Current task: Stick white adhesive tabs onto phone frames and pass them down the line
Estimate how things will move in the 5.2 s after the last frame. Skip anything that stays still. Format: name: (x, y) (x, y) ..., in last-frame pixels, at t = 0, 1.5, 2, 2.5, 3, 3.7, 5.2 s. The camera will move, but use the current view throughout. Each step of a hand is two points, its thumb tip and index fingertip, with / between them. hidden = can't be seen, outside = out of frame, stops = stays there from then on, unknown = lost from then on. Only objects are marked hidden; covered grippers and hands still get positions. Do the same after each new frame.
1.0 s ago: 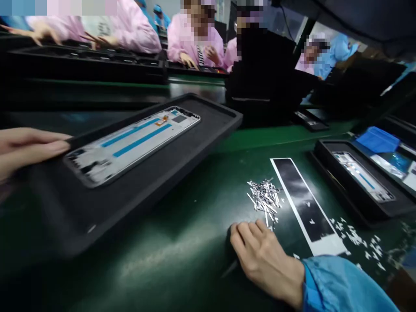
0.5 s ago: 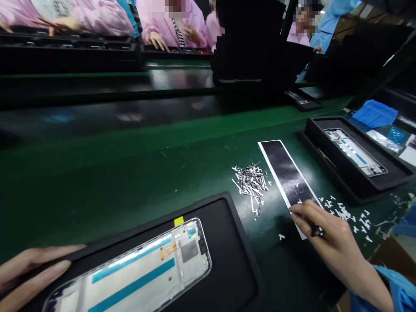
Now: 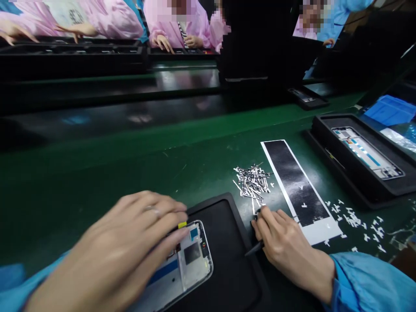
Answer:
black tweezers: (256, 246) (294, 242) (361, 246) (384, 250) (398, 242) (363, 231) (377, 236)
small flex strip with white tab: hidden (286, 212) (313, 215) (373, 273) (330, 221) hidden (309, 228)
right hand: (261, 226)/(258, 232) (297, 227)/(288, 239) (329, 232)/(330, 237) (356, 256)/(347, 260) (369, 234)/(353, 237) (334, 224)/(331, 224) (346, 229)/(344, 228)

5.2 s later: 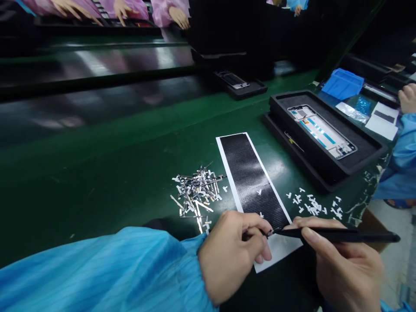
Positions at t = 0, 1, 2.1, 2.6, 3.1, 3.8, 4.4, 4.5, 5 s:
black tweezers: (335, 235) (333, 235) (341, 238) (333, 239) (335, 239) (333, 238) (336, 243) (336, 244) (353, 239)
small flex strip with white tab: (269, 233) (268, 235) (269, 234) (269, 236) (269, 237) (268, 236) (268, 237) (268, 237) (266, 220)
left hand: (265, 240)/(275, 242) (265, 241)/(275, 245) (270, 238)/(274, 249) (273, 237)/(274, 250) (271, 238)/(274, 249) (270, 237)/(274, 250) (268, 243)/(273, 255) (270, 243)/(273, 257) (273, 225)/(271, 231)
right hand: (305, 231)/(302, 231) (302, 232)/(301, 231) (307, 235)/(306, 232) (298, 235)/(297, 235) (298, 235)/(298, 236) (298, 235)/(298, 234) (299, 239)/(298, 236) (299, 240)/(298, 238) (312, 230)/(310, 234)

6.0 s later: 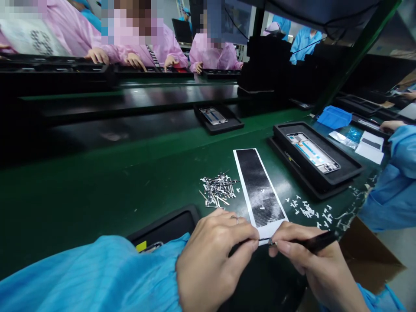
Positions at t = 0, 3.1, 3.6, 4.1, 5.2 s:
small flex strip with white tab: (263, 242) (137, 256) (122, 259) (121, 259) (128, 259)
left hand: (256, 236)/(261, 257) (106, 257)/(125, 275) (107, 258)/(122, 277) (103, 262)/(115, 286) (119, 251)/(113, 277)
right hand: (275, 241)/(268, 255) (147, 288)/(154, 282) unknown

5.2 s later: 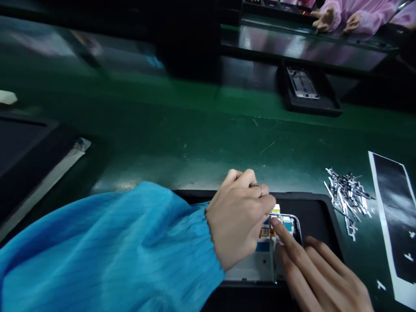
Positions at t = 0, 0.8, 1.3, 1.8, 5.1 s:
small flex strip with white tab: (272, 216) (262, 213) (259, 213) hidden hidden
left hand: (266, 204)/(262, 224) (253, 200)/(252, 216) (252, 200)/(254, 216) (229, 195)/(238, 191) unknown

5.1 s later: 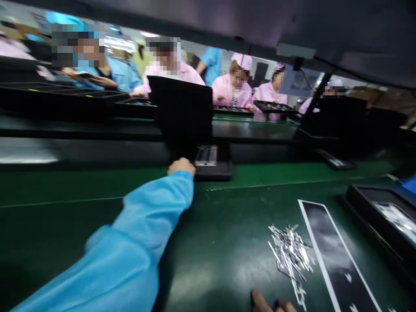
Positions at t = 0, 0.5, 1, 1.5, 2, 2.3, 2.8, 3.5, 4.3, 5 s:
black tweezers: hidden outside (371, 304) outside outside outside outside outside outside outside
small flex strip with white tab: hidden hidden hidden hidden hidden hidden (297, 282) (349, 293) outside hidden

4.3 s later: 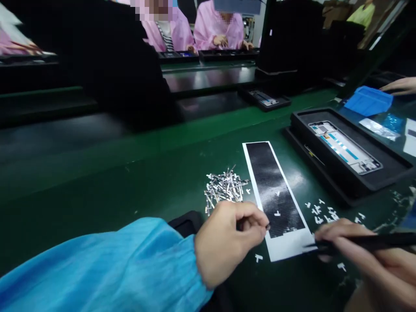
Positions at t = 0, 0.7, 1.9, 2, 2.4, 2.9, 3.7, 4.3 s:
black tweezers: (361, 244) (341, 246) (338, 244) (337, 244) (343, 242) (352, 255) (348, 255) (348, 256)
small flex strip with white tab: (267, 227) hidden hidden hidden hidden (279, 244) stops
left hand: (264, 229)/(266, 238) (280, 264)/(280, 263) (282, 261)/(282, 260) (281, 260)/(282, 260) (283, 262)/(281, 263) (274, 247)/(284, 257) (272, 250)/(284, 259) (279, 244)/(282, 258)
right hand: (321, 240)/(316, 242) (306, 239)/(306, 237) (307, 236)/(305, 238) (305, 235)/(304, 235) (312, 234)/(309, 234) (313, 247)/(314, 244) (308, 247)/(307, 244) (305, 249)/(309, 243)

